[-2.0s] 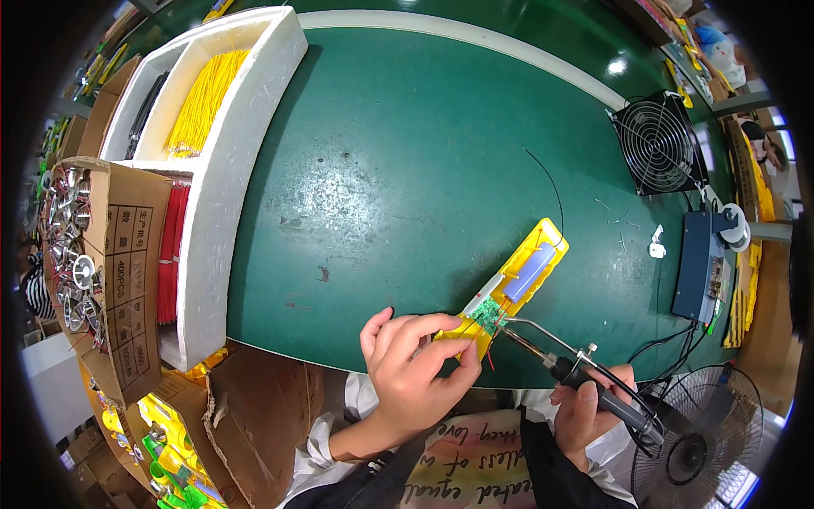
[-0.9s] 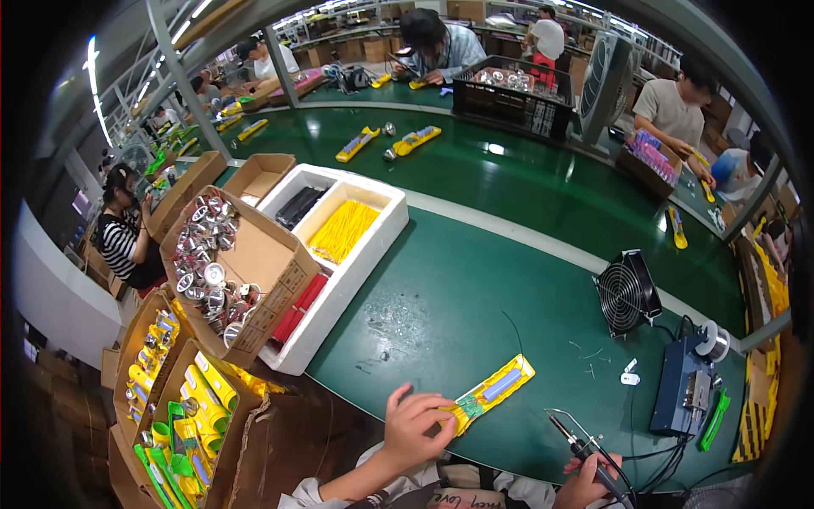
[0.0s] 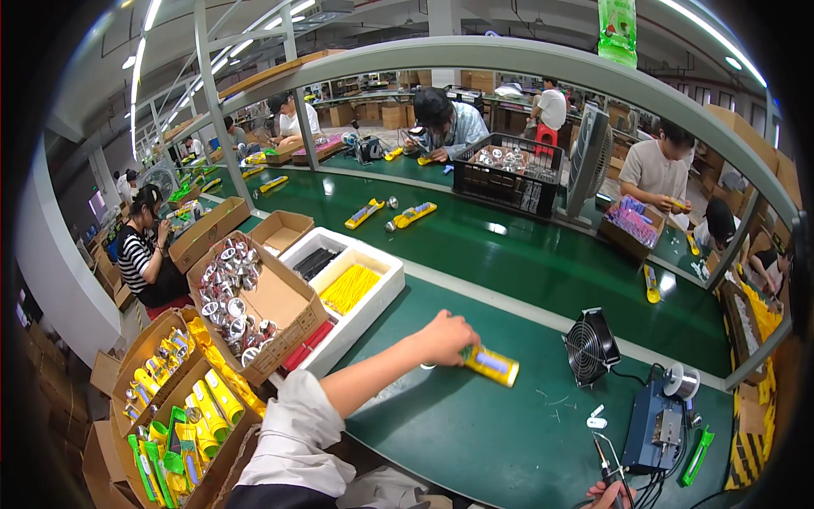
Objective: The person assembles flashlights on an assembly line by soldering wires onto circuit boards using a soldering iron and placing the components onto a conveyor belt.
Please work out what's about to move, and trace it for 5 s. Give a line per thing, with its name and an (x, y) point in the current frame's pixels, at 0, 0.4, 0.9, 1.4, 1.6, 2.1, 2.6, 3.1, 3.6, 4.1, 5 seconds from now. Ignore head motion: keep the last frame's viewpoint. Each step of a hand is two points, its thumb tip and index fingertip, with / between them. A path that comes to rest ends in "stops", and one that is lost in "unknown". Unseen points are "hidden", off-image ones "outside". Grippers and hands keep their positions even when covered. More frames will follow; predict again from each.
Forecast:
soldering iron: (613, 485) hidden hidden hidden hidden (518, 337) (503, 337) (492, 349) stops
yellow flashlight half with circuit board: (485, 363) (488, 239) (475, 230) (454, 232) stops
yellow flashlight half with circuit board: hidden hidden hidden (220, 399) (220, 390) (194, 392) (322, 400) (448, 423) (437, 449) (434, 456) (447, 443)
green flashlight half with solar panel: hidden hidden hidden (240, 420) (227, 416) (197, 404) (331, 406) (463, 421) (453, 449) (454, 455) (452, 440)
left hand: (457, 361)/(475, 348) (482, 249)/(475, 242) (487, 259)/(474, 244) (216, 403)/(211, 407) (244, 404)/(230, 408) (188, 411)/(194, 404) (291, 421)/(322, 418) (393, 387)/(429, 410) (419, 407)/(452, 404) stops
right hand: (615, 481)/(613, 484) (603, 430)/(613, 432) (596, 396)/(608, 391) (576, 404)/(592, 400) (574, 404)/(592, 401) (529, 332)/(516, 335) (515, 334)/(502, 344) (447, 434)/(459, 375) (410, 419)/(430, 404) (414, 407)/(425, 415) (420, 391)/(441, 403)

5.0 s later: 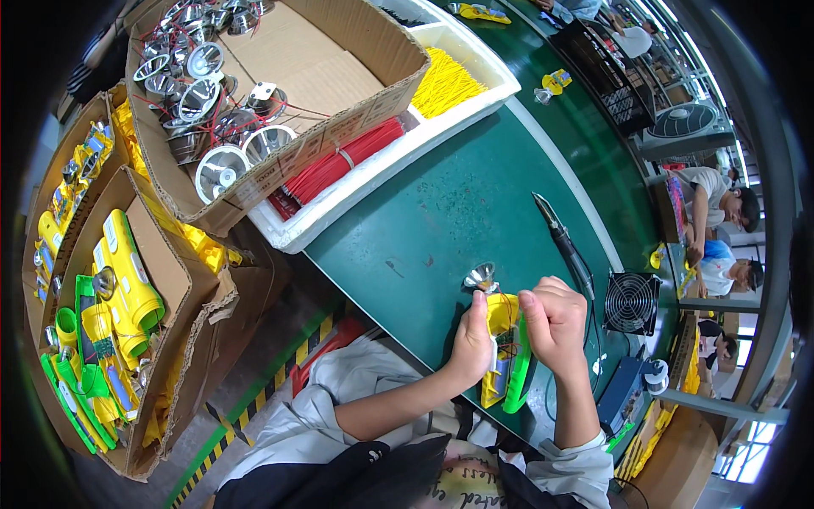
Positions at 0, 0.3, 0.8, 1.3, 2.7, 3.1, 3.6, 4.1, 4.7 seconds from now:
yellow flashlight half with circuit board: (497, 351) (495, 348) (489, 341) (495, 368) (486, 367) (475, 362) (472, 361) (472, 363) (495, 367)
green flashlight half with solar panel: (520, 360) (530, 368) (538, 361) (532, 390) (524, 337) (513, 335) (507, 332) (514, 332) (516, 336)
left hand: (471, 291)/(512, 300) (468, 288)/(510, 295) (470, 289)/(502, 288) (552, 322)/(526, 335) (440, 374)/(463, 363) (430, 356)/(454, 347) (453, 386)/(474, 381) (461, 384)/(476, 379) (515, 358)/(521, 342)
right hand: (522, 292)/(534, 315) (526, 333)/(550, 335) (529, 337)/(547, 315) (551, 356)/(555, 342) (552, 337)/(546, 336) (542, 348)/(541, 348) (532, 351)/(537, 344) (532, 355)/(539, 344) (561, 279)/(572, 275)

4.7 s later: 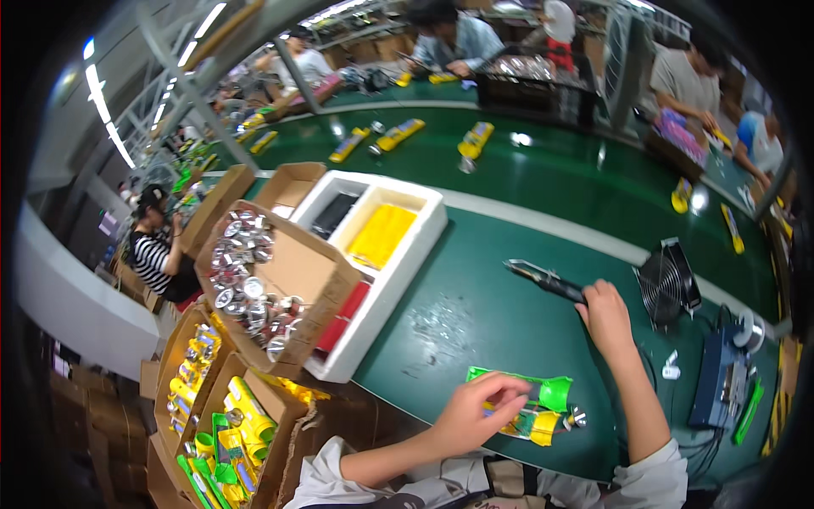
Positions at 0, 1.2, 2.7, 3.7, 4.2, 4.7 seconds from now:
soldering iron: (562, 288) (625, 315) (655, 360) (656, 360) (658, 360) (666, 354)
left hand: (521, 404)/(525, 388) (625, 317)/(632, 322) (494, 430)/(507, 421) (488, 430)/(501, 419) (486, 424)/(496, 419) (501, 425)/(504, 419)
right hand: (582, 307)/(589, 298) (643, 312)/(625, 298) (669, 356)/(655, 350) (670, 354)/(656, 349) (669, 355)/(656, 350) (666, 351)/(666, 342)

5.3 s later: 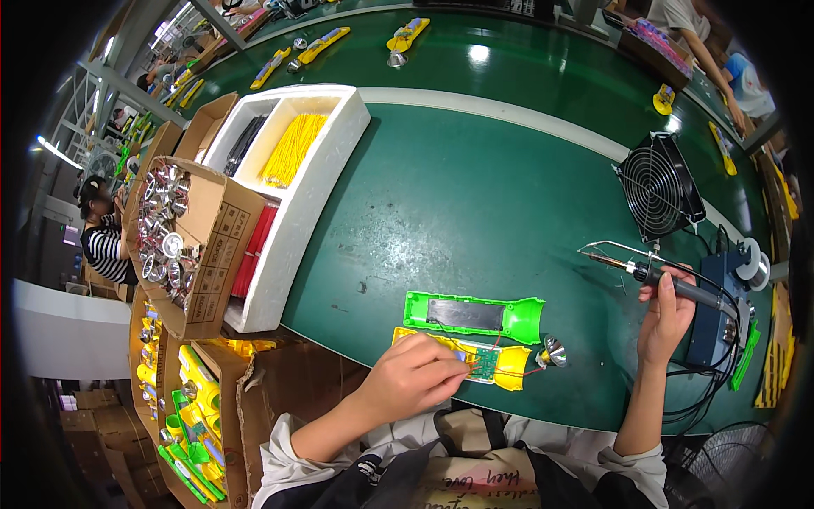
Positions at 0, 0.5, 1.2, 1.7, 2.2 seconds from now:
soldering iron: (666, 281) (633, 343) (590, 374) stops
right hand: (665, 275)/(665, 265) (643, 340)/(648, 324) (575, 377)/(592, 360) stops

